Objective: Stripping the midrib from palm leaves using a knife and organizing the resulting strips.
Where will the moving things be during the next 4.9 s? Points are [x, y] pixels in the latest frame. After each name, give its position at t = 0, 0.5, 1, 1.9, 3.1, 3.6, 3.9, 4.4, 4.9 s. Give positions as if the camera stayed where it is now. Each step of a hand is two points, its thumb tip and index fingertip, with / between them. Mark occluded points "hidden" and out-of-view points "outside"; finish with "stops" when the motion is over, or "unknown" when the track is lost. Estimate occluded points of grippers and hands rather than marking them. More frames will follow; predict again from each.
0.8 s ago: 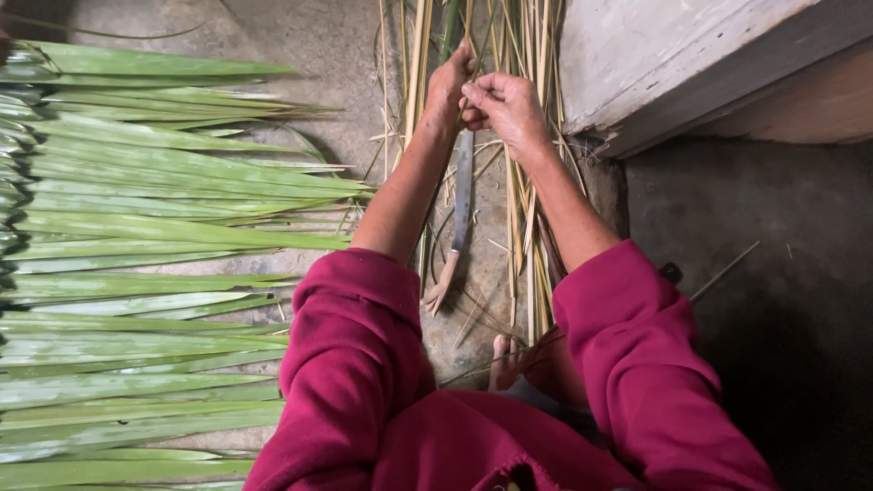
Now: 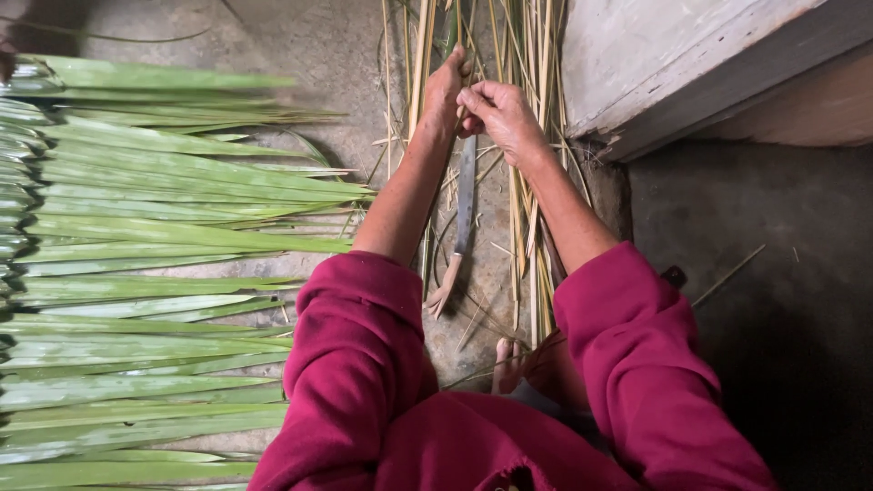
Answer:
thin green strip: [464, 82] [484, 69] [482, 71] [479, 72] [485, 66] [476, 73] [475, 75] [491, 63] [489, 65]
left hand: [454, 50]/[469, 64] [480, 46]/[492, 73] [475, 52]/[495, 68] [469, 57]/[478, 68] [475, 36]/[481, 69] [454, 41]/[466, 66] [453, 42]/[466, 67] [474, 32]/[488, 62] [464, 34]/[476, 63]
right hand: [461, 101]/[459, 103] [479, 83]/[477, 89] [482, 80]/[481, 84] [476, 89]/[476, 89] [481, 83]/[483, 81] [471, 94]/[473, 90] [468, 98]/[473, 91] [481, 82]/[483, 79] [482, 77]/[486, 79]

